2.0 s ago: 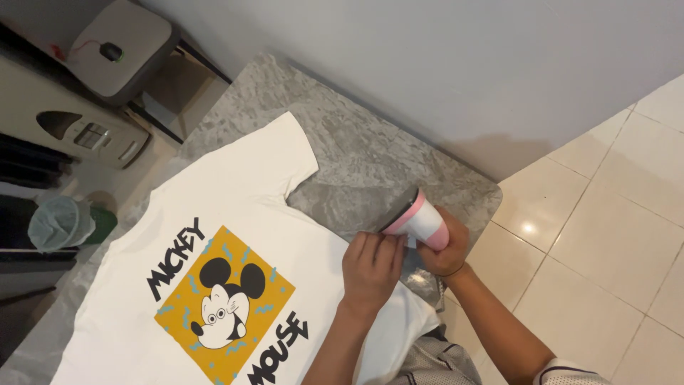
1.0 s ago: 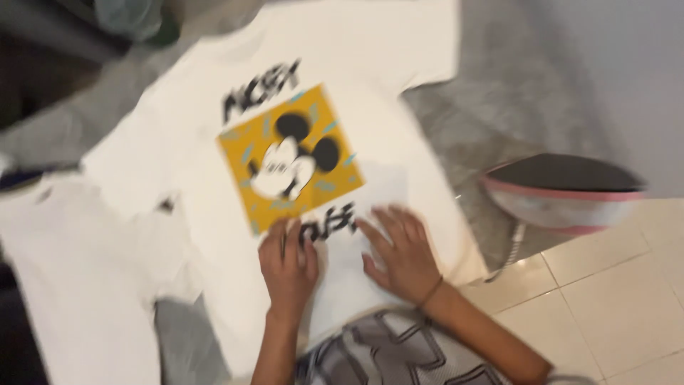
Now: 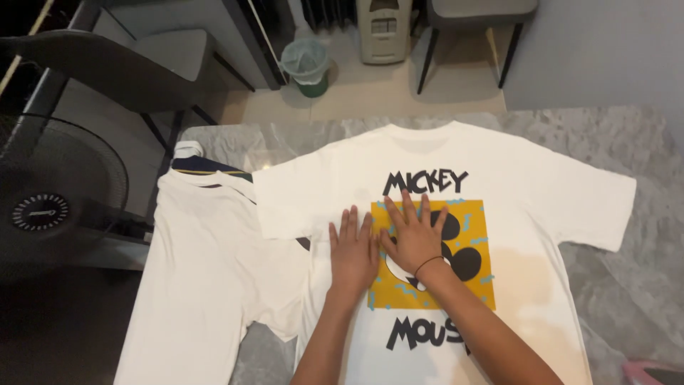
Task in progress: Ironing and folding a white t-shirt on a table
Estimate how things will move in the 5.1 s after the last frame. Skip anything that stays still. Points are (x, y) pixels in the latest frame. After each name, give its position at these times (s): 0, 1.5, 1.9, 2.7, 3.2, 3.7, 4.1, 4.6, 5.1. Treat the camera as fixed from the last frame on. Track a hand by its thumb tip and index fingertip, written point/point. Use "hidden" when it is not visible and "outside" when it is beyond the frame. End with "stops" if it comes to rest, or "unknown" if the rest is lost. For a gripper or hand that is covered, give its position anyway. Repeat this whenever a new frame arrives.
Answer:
white Mickey Mouse t-shirt: (433, 262) (426, 269) (439, 275) (451, 284) (448, 287) (450, 292) (449, 285) (458, 287) (459, 294)
left hand: (376, 237)/(370, 216) (388, 220)/(392, 201) (376, 188)/(376, 169) (389, 183)/(379, 160) (383, 197)/(374, 178) outside outside outside outside
right hand: (383, 232)/(385, 200) (394, 181)/(393, 174) (458, 180)/(456, 169) (464, 239)/(500, 195) (442, 250)/(452, 221) outside outside outside outside

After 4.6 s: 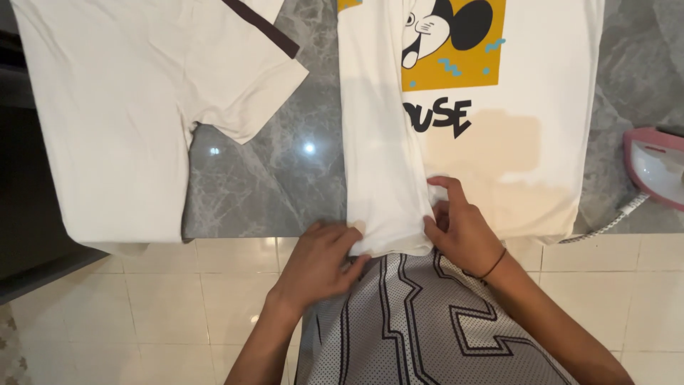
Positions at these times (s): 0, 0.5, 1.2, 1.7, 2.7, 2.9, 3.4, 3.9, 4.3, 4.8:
white Mickey Mouse t-shirt: (454, 64) (456, 72) (451, 75) (451, 49) (452, 54) (452, 54) (452, 54) (452, 54) (454, 49) (452, 44)
left hand: (367, 258)/(363, 242) (377, 235)/(372, 190) (375, 131)/(355, 102) (378, 109)/(355, 59) (362, 31)/outside outside outside outside outside outside
right hand: (428, 224)/(431, 186) (430, 230)/(440, 196) (432, 90)/(443, 108) (411, 47)/(417, 54) (376, 34)/outside outside outside outside outside outside

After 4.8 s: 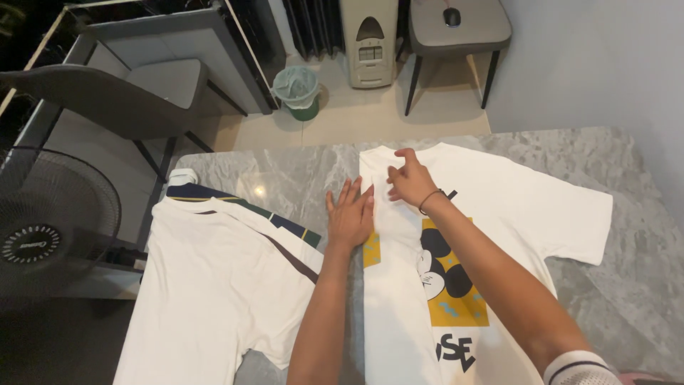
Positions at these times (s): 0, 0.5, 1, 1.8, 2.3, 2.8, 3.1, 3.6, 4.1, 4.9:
white Mickey Mouse t-shirt: (447, 280) (446, 281) (442, 279) (433, 270) (435, 275) (421, 275) (420, 277) (415, 278) (430, 296) (451, 326)
left hand: (371, 199)/(375, 188) (374, 210)/(377, 189) (371, 193)/(352, 171) (499, 196)/(486, 174) (436, 165)/(454, 161) (375, 173)/(392, 169) (366, 171)/(383, 166) (364, 177)/(378, 173) (355, 250)/(339, 234) outside
right hand: (389, 168)/(396, 157) (380, 221)/(381, 193) (495, 195)/(509, 178) (548, 165)/(561, 164) (474, 155)/(472, 144) (452, 190)/(453, 168) (452, 189)/(452, 165) (454, 190)/(459, 165) (486, 327)/(491, 316) outside

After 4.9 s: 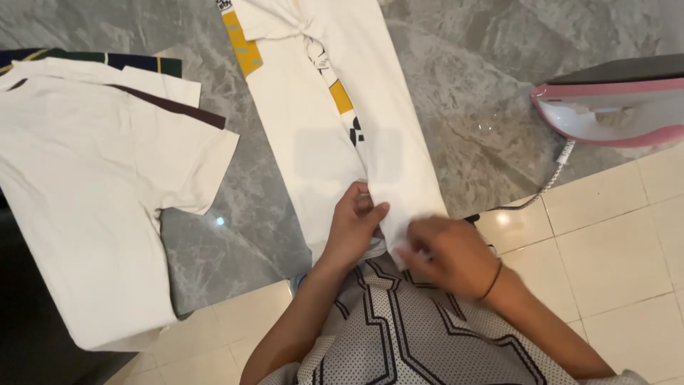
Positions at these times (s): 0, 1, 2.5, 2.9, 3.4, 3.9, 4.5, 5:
white Mickey Mouse t-shirt: (342, 102) (326, 118) (289, 76) (289, 76) (292, 82) (305, 87) (314, 87) (311, 82)
left hand: (387, 205)/(384, 196) (379, 246)/(371, 254) (347, 163)/(325, 132) (344, 160)/(326, 130) outside/(204, 5) outside (304, 19)/outside outside
right hand: (397, 254)/(417, 249) (385, 238)/(387, 219) (357, 165)/(345, 127) (335, 129)/(323, 85) (322, 105)/(311, 61) (254, 25)/(263, 12) (317, 14)/outside outside

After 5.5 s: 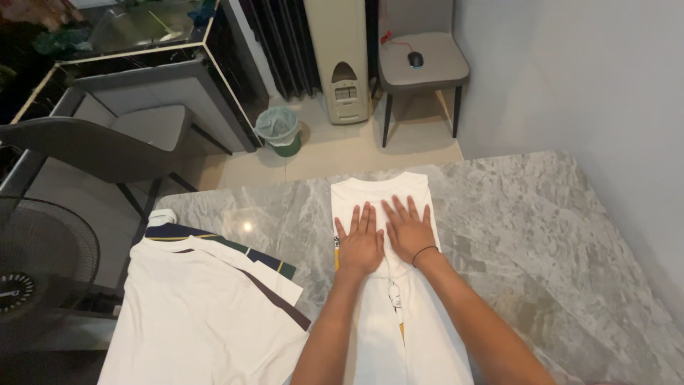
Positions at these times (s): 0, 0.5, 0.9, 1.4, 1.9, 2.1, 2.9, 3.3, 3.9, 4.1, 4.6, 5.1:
white Mickey Mouse t-shirt: (398, 296) (398, 296) (398, 296) (398, 296) (398, 296) (398, 296) (398, 296) (398, 296) (398, 296) (398, 296) (398, 296) (427, 351)
left hand: (382, 230)/(374, 209) (380, 229)/(372, 207) (380, 229)/(372, 206) (378, 228)/(371, 206) (379, 227)/(372, 204) (380, 226)/(372, 203) (391, 289)/(383, 262) (404, 324)/(396, 293) outside outside outside outside
right hand: (388, 225)/(382, 203) (395, 233)/(385, 208) (408, 233)/(408, 207) (396, 230)/(391, 206) (388, 224)/(389, 203) (387, 236)/(387, 211) (402, 285)/(408, 255) (410, 325)/(417, 289) outside/(421, 371) outside/(422, 379) outside outside

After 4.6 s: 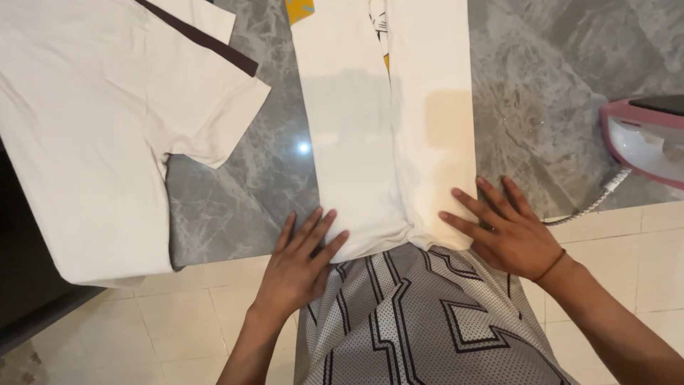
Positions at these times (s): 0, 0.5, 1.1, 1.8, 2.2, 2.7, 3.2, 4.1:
white Mickey Mouse t-shirt: (389, 86) (391, 87) (379, 72) (393, 107) (388, 104) (380, 89) stops
left hand: (326, 259)/(346, 233) (317, 238)/(334, 221) (308, 87)/(313, 82) (341, 146)/(311, 108) (316, 122)/(313, 124) (328, 133)/(321, 111) (343, 148)/(322, 106) (368, 191)/(361, 148)
right hand: (469, 238)/(444, 215) (508, 248)/(475, 211) (466, 61)/(450, 59) (456, 121)/(480, 80) (457, 100)/(455, 92) (450, 101)/(456, 79) (426, 134)/(439, 87) (393, 186)/(394, 140)

